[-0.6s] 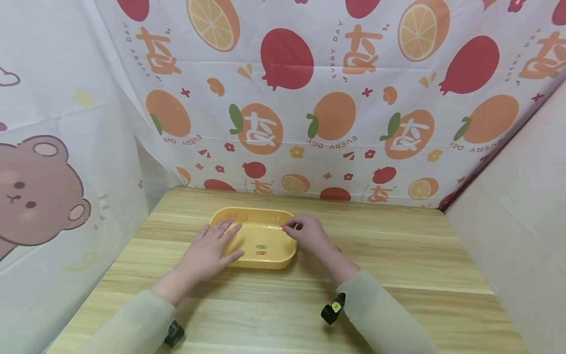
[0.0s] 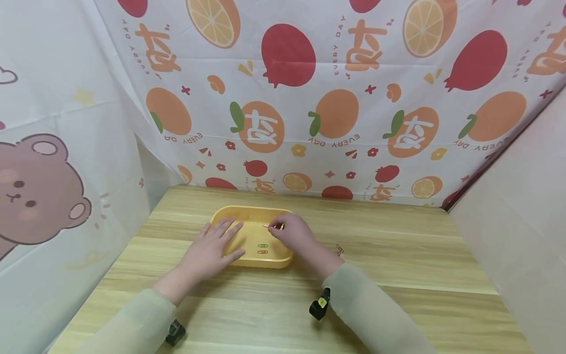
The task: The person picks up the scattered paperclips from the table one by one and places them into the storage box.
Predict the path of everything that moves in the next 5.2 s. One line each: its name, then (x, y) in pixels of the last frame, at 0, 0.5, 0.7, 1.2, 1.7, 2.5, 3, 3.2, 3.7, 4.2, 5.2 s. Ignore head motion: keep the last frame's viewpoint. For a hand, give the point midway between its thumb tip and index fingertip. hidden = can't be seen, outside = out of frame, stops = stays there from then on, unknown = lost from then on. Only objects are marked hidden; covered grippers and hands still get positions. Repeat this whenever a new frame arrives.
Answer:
pink paperclip: (265, 227) (264, 234) (264, 236) (262, 242) stops
right hand: (253, 231) (253, 240) (254, 242) (253, 243) (249, 239) (268, 227) (300, 239) (313, 246) (328, 255) (332, 268) (332, 267)

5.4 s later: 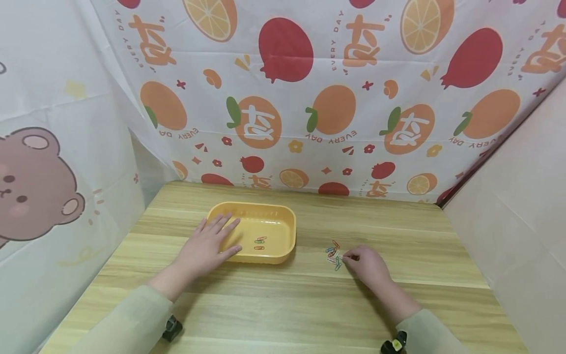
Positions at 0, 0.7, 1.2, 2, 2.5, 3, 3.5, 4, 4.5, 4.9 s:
pale pink paperclip: (340, 257) (337, 246) (319, 237) (280, 224) (263, 223) (259, 232) (260, 233) stops
right hand: (329, 261) (324, 250) (306, 240) (268, 227) (250, 227) (244, 233) (251, 236) (251, 236) (244, 232) (245, 228)

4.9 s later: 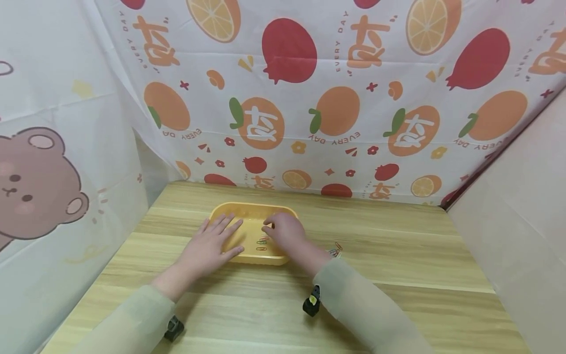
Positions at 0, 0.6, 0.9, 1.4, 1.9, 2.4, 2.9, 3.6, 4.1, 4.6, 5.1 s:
right hand: (248, 229) (272, 227) (292, 231) (323, 243) (326, 247) stops

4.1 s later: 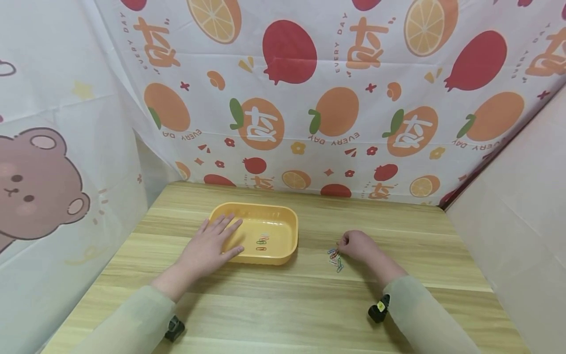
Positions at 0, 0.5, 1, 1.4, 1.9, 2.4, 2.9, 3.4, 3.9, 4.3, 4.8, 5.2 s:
orange paperclip: (337, 244) (338, 246) (338, 245) (338, 241) (331, 233) (313, 226) (290, 224) (263, 226) (255, 238) (253, 244) stops
right hand: (328, 250) (326, 250) (326, 248) (326, 246) (317, 237) (299, 229) (277, 226) (250, 230) (241, 241) (240, 247) stops

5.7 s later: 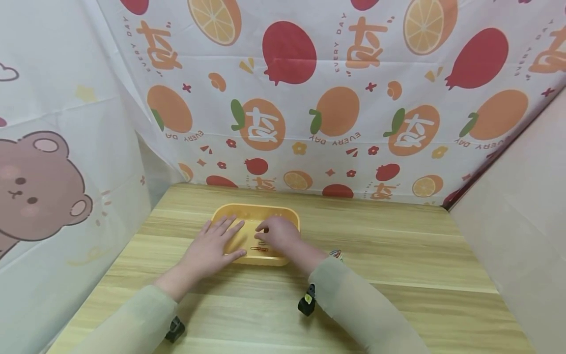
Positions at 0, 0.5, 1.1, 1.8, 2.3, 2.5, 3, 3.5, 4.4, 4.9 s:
right hand: (240, 236) (253, 229) (287, 230) (321, 253) (330, 266) (329, 269) (328, 270) (328, 271) (331, 276) (330, 277)

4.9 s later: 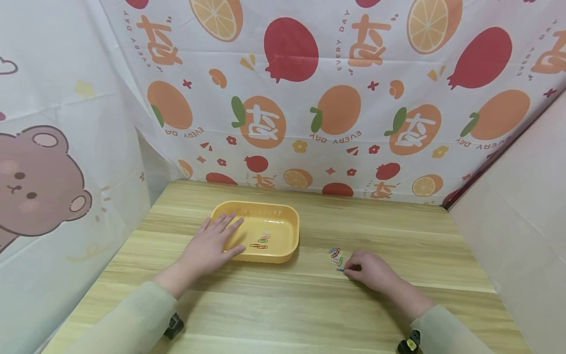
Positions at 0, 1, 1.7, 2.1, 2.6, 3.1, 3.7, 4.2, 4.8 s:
blue paperclip: (341, 269) (341, 262) (319, 236) (301, 226) (276, 224) (261, 226) (255, 236) stops
right hand: (329, 275) (328, 265) (306, 239) (289, 229) (264, 228) (250, 231) (247, 239) (245, 242) (244, 237)

